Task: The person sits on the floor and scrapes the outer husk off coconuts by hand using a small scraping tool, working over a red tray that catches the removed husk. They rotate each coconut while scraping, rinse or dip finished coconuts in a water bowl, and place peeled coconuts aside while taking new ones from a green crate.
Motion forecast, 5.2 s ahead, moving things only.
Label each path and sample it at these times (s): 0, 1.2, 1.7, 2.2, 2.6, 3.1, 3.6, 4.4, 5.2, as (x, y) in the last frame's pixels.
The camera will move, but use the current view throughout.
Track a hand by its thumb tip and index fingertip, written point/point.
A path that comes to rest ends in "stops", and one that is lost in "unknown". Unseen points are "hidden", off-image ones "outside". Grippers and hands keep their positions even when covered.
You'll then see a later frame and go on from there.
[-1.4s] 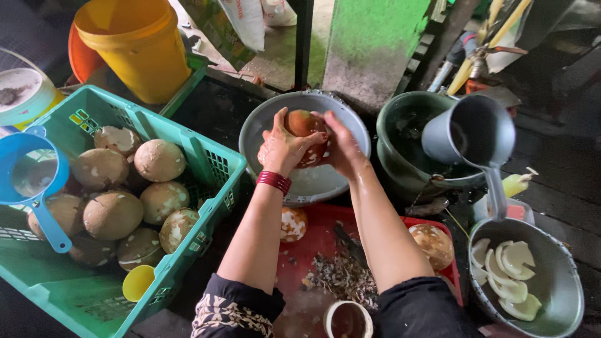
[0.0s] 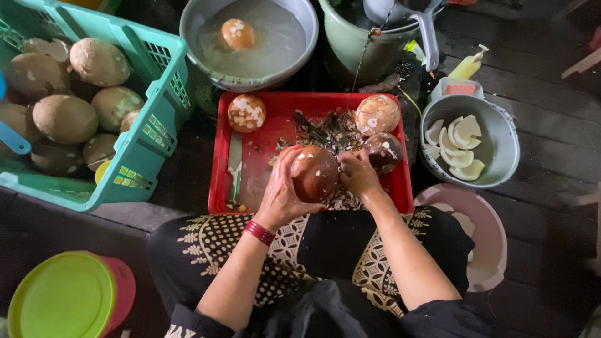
small black scraping knife: (309, 129) (309, 129) (318, 133) (366, 130) (341, 139) hidden hidden hidden (307, 166)
left hand: (323, 206)/(298, 148) (322, 209)/(297, 154) (320, 205)/(295, 151) (286, 194)/(282, 195) (309, 245)/(302, 231) (329, 192)/(291, 144) (328, 196)/(303, 148) (320, 198)/(309, 147) (325, 193)/(304, 140)
right hand: (346, 171)/(345, 159) (315, 142)/(314, 124) (316, 141)/(317, 124) (353, 145)/(362, 140) (343, 152)/(349, 144) (336, 156)/(331, 148) (330, 164)/(325, 156) (327, 170)/(322, 158) (323, 171)/(322, 156)

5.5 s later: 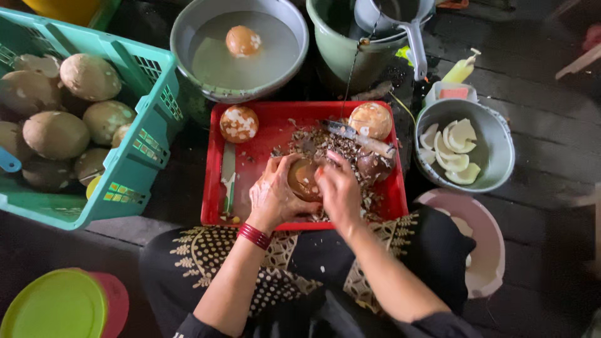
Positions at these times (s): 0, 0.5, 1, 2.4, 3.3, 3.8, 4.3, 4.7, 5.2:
reddish-brown coconut with white patches: (306, 179) (299, 179) (299, 180) (300, 179) (298, 175) stops
small black scraping knife: (296, 176) (292, 176) (319, 155) hidden hidden (376, 207) hidden hidden hidden
large knife with pale wrapped handle: (359, 138) (359, 138) (359, 138) (313, 172) (306, 178) (297, 165) (299, 167) (296, 161) (306, 131)
left hand: (315, 207)/(297, 157) (316, 201)/(302, 156) (309, 197)/(282, 152) (318, 199)/(286, 149) (313, 201)/(286, 153) (310, 194)/(282, 148) (311, 198)/(286, 149) (311, 196)/(285, 152) (312, 191)/(279, 150)
right hand: (319, 181)/(315, 167) (316, 179)/(312, 166) (329, 168)/(322, 166) (331, 192)/(331, 166) (317, 189)/(324, 163) (303, 174)/(319, 167) (308, 172)/(311, 151) (303, 168)/(318, 157) (318, 136)/(331, 137)

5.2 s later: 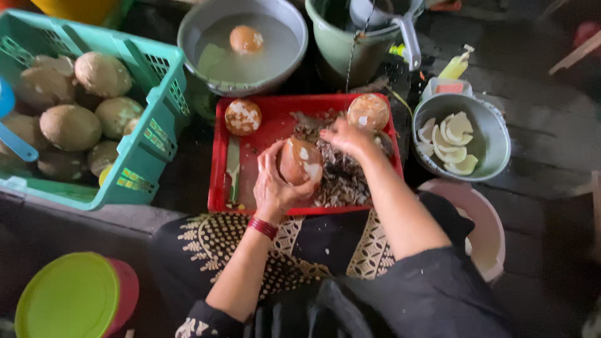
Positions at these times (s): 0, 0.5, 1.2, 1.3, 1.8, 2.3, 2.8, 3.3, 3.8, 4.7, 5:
reddish-brown coconut with white patches: (300, 162) (304, 166) (304, 171) (304, 171) (301, 173) (307, 173) (306, 171) (302, 170) (307, 173) stops
small black scraping knife: hidden hidden (317, 149) (321, 144) (299, 160) (317, 145) (316, 157) (291, 172) (314, 140) (319, 148) (321, 152)
large knife with pale wrapped handle: (307, 124) (315, 98) stops
left hand: (315, 180)/(282, 142) (318, 188)/(284, 144) (319, 185)/(297, 147) (317, 191)/(296, 149) (320, 187)/(301, 152) (319, 193)/(304, 151) (319, 189)/(303, 150) (318, 187)/(298, 149) (318, 194)/(301, 152) (318, 198)/(298, 140) (318, 198)/(300, 154)
right hand: (319, 130)/(332, 131) (346, 192)/(348, 171) (327, 163)/(320, 153) (324, 164)/(314, 154) (319, 169)/(316, 157) (317, 166)/(313, 159) (320, 164)/(320, 160) (313, 177)/(310, 161) (315, 160)/(310, 154) (324, 165)/(316, 164) (323, 172)/(316, 169)

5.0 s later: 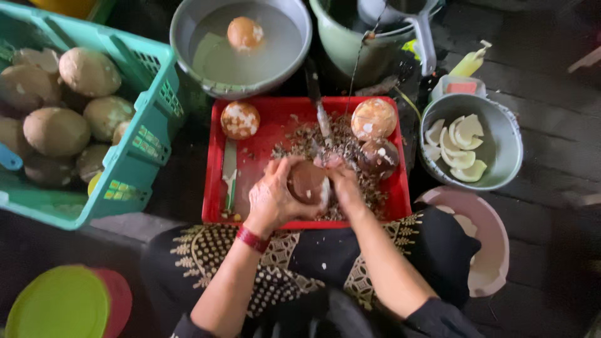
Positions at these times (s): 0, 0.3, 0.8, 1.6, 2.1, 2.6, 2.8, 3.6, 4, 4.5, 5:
small black scraping knife: (322, 158) (298, 176) (315, 149) (322, 148) (281, 182) (313, 149) (284, 175) (315, 152) (315, 148) (326, 152) (319, 152)
left hand: (318, 210)/(300, 162) (318, 205)/(300, 159) (318, 210)/(300, 162) (325, 204)/(305, 156) (315, 186)/(300, 148) (320, 209)/(301, 161) (324, 201)/(309, 155) (317, 198)/(304, 161) (317, 207)/(303, 158) (321, 210)/(310, 152) (315, 207)/(299, 158)
right hand: (324, 179)/(317, 175) (315, 181)/(316, 172) (320, 167)/(315, 164) (326, 161)/(316, 157) (305, 187)/(303, 172) (315, 169)/(311, 164) (306, 183)/(306, 170) (315, 169)/(313, 160) (315, 165)/(314, 154) (328, 161)/(317, 161) (321, 164)/(318, 157)

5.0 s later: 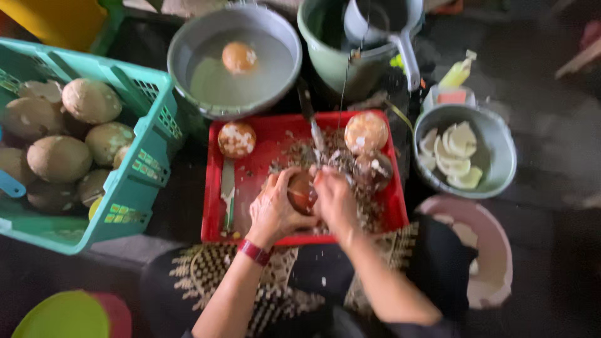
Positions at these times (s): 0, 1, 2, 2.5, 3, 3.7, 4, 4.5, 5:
small black scraping knife: (315, 165) (312, 158) (323, 167) (288, 189) (307, 159) (312, 161) (328, 170) (319, 159) (328, 170)
left hand: (313, 220)/(296, 172) (321, 215)/(302, 174) (310, 222)/(290, 174) (316, 196)/(305, 163) (318, 214)/(306, 171) (318, 199)/(296, 167) (314, 206)/(289, 168) (319, 221)/(303, 175) (322, 216)/(305, 166)
right hand: (317, 178)/(314, 170) (316, 174)/(310, 172) (328, 177)/(320, 175) (312, 187)/(309, 173) (312, 180)/(304, 172) (319, 175)/(312, 168) (330, 176)/(321, 173) (321, 176)/(315, 173) (331, 177)/(323, 176)

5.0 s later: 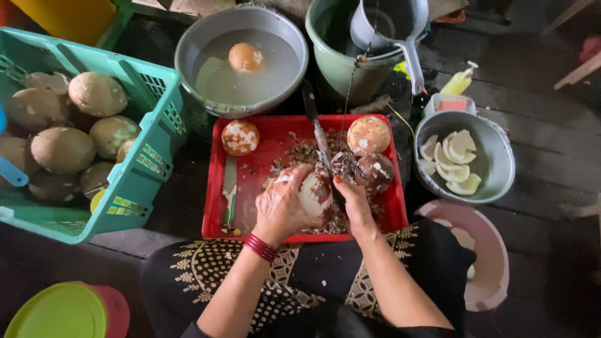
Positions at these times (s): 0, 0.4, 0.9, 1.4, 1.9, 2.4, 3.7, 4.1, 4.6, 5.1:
small black scraping knife: (330, 172) (318, 182) (319, 163) (300, 181) (316, 176) (331, 172) (329, 170) (315, 177) (297, 186) (338, 163)
left hand: (322, 216)/(308, 166) (319, 218)/(306, 175) (320, 219)/(309, 173) (322, 203)/(309, 167) (322, 215)/(303, 174) (324, 216)/(296, 169) (327, 221)/(302, 176) (328, 223)/(306, 177) (326, 205)/(319, 171) (329, 226)/(311, 173)
right hand: (332, 178)/(324, 178) (324, 187)/(322, 174) (320, 182)/(314, 178) (320, 184)/(316, 173) (317, 176)/(317, 168) (335, 184)/(324, 180) (332, 189)/(330, 185) (329, 190)/(326, 185) (323, 193)/(321, 184) (337, 181)/(328, 185)

